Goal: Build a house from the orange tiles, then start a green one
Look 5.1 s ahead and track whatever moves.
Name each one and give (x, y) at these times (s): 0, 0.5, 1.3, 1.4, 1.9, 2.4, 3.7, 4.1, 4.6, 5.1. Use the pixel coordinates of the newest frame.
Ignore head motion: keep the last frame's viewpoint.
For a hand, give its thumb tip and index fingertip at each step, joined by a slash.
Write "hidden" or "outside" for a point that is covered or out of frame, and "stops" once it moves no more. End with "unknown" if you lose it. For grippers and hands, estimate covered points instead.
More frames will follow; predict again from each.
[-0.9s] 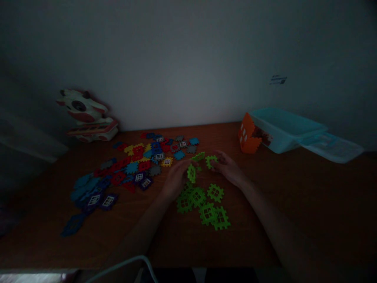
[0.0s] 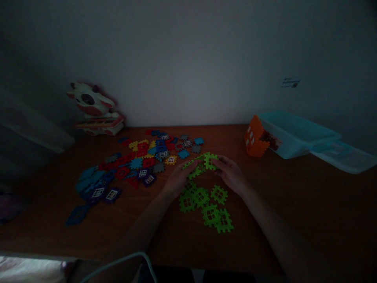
green window tile: (210, 161) (212, 166) (209, 168) (209, 168) (209, 166) (207, 165) (203, 164) (205, 166) (206, 166) (207, 169)
green window tile: (219, 194) (219, 194) (219, 194) (219, 194) (219, 194) (218, 194) (222, 161) (219, 163) (219, 164) (222, 165)
left hand: (198, 162)/(200, 161) (194, 161)/(187, 158) (201, 167)/(198, 166) (201, 167)/(199, 166) (204, 170)/(202, 171) (200, 167)/(199, 168) (199, 164)/(197, 164) (200, 166)/(200, 169) (201, 168)/(202, 169) (203, 173)/(202, 176)
right hand: (214, 161)/(214, 159) (212, 163)/(215, 164) (208, 165)/(213, 164) (207, 166)/(213, 164) (206, 168)/(211, 165) (220, 200)/(213, 181) (218, 162)/(220, 161) (213, 164)/(214, 163) (213, 164)/(214, 165) (213, 169)/(214, 169)

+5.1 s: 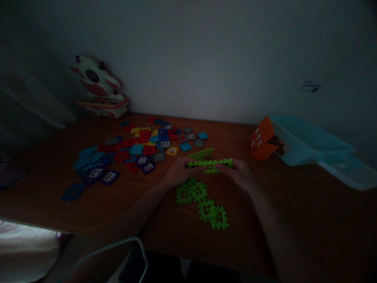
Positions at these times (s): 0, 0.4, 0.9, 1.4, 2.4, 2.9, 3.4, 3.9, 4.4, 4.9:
green tile wall with base: (201, 155) (201, 155) (201, 155) (197, 157) (199, 160) (200, 160) (201, 160) (205, 159) (209, 158) (210, 158)
green window tile: (226, 163) (218, 160) (216, 166) stops
left hand: (205, 168)/(203, 171) (199, 167)/(201, 165) (194, 166)/(196, 162) (193, 168)/(196, 167) (196, 169)/(199, 167) (197, 169)/(199, 169) (197, 169)/(199, 167) (198, 169)/(200, 166) (199, 168)/(197, 164) (199, 169)/(201, 165)
right hand: (216, 165)/(216, 166) (213, 163)/(214, 157) (210, 166)/(208, 163) (208, 172)/(204, 167) (209, 171)/(209, 167) (209, 171)/(209, 168) (209, 171)/(210, 169) (211, 172)/(209, 168) stops

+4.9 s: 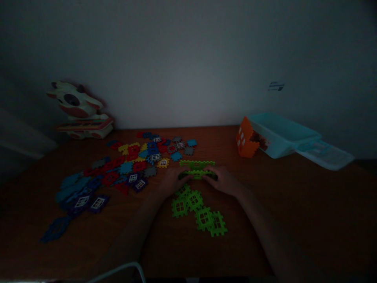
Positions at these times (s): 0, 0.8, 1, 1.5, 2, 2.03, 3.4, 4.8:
green window tile: (187, 172) (187, 175) (188, 175) (188, 176) (185, 170) (185, 170) (190, 160) (190, 162)
green window tile: (207, 173) (206, 175) (207, 175) (208, 181) (209, 180) (209, 180) (195, 181) (208, 178)
left hand: (191, 177)/(193, 172) (192, 180)/(195, 174) (192, 180)/(193, 171) (191, 181)/(192, 171) (188, 175)/(184, 165) (188, 175)/(183, 165) (195, 173)/(186, 175) (188, 188)/(183, 179)
right hand: (203, 177)/(201, 172) (202, 179)/(199, 176) (202, 179)/(200, 175) (200, 180)/(200, 178) (207, 166)/(207, 165) (207, 167)/(206, 165) (203, 168)/(200, 167) (209, 167)/(209, 164)

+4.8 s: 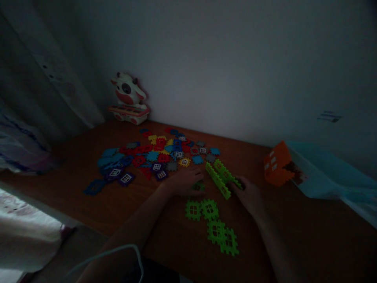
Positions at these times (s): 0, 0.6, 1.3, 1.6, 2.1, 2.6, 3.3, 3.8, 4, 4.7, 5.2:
green window tile: (217, 180) (224, 185) stops
green window tile: (210, 170) (210, 177) stops
green window tile: (226, 192) (237, 194) stops
green window tile: (199, 187) (190, 181) (190, 177) (197, 174) (195, 168) (195, 169) (194, 165) (201, 170) (198, 170) (202, 168) (203, 169)
green window tile: (210, 210) (210, 210) (210, 210) (206, 209) (207, 203) (242, 187) (247, 197) (246, 196) (246, 196) (249, 196) (250, 196)
left hand: (205, 194)/(201, 183) (194, 189)/(194, 178) (195, 178)/(201, 171) (201, 176)/(203, 171) (199, 167)/(199, 165) (198, 166)/(200, 163) (194, 159)/(199, 159) (205, 178)/(204, 164) (204, 178)/(203, 163) (204, 172)/(204, 162) (205, 174)/(206, 164)
right hand: (231, 181)/(230, 178) (232, 180)/(234, 175) (218, 190)/(221, 195) (194, 220)/(200, 202) (204, 206)/(199, 197) (251, 175)/(246, 177) (235, 181)/(234, 182) (233, 181)/(234, 181) (233, 181)/(235, 181) (239, 181)/(242, 177) (212, 187)/(212, 178)

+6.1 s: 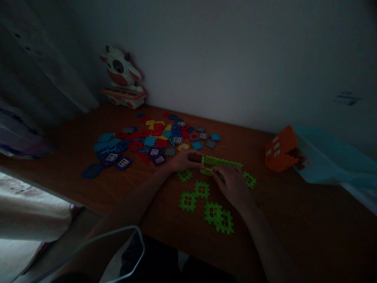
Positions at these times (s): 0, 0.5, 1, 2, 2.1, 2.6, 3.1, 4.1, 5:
green tile wall with base: (222, 163) (223, 163) (222, 161) (220, 155) (220, 155) (218, 156) (215, 157) (218, 158) (213, 158)
green window tile: (206, 171) (206, 171) (210, 171) hidden hidden hidden (235, 173) stops
green window tile: (203, 160) (203, 161) (203, 163) (215, 169) (214, 167) (220, 166) (223, 165) (227, 177) (234, 170)
left hand: (203, 168)/(204, 158) (204, 168)/(206, 157) (206, 164)/(206, 158) (212, 171)/(208, 166) (213, 177)/(211, 163) (212, 183)/(214, 167) (212, 185)/(217, 166) (215, 185)/(224, 172) (211, 176)/(218, 175)
right hand: (212, 171)/(210, 170) (213, 172)/(211, 171) (220, 174)/(213, 169) (214, 173)/(214, 166) (215, 172)/(215, 168) (220, 168)/(221, 165) (224, 166)/(225, 159) (225, 177)/(223, 172) (231, 167)/(229, 163)

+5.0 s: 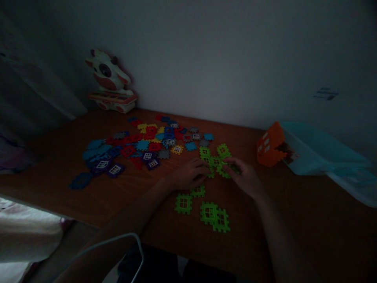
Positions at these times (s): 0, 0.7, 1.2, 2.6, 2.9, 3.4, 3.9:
green window tile: (225, 160) (225, 160) (225, 160) (220, 159) (216, 159) (210, 166) (211, 174)
green window tile: (229, 171) (229, 171) (229, 171) (219, 172) (213, 171) (203, 173) (198, 180)
green window tile: (223, 150) (223, 150) (223, 150) (219, 150) (215, 149) (217, 157) (220, 165)
green window tile: (224, 169) (242, 175) (243, 207) stops
left hand: (205, 176)/(212, 175) (198, 162)/(197, 158) (199, 164)/(198, 161) (208, 171)/(210, 156) (203, 167)/(205, 156) (193, 159)/(198, 153) (200, 163)/(201, 164)
right hand: (224, 165)/(222, 162) (247, 160)/(242, 162) (237, 159)/(239, 171) (217, 164)/(217, 164) (215, 164)/(216, 160) (215, 173)/(212, 161) (212, 178)/(210, 176)

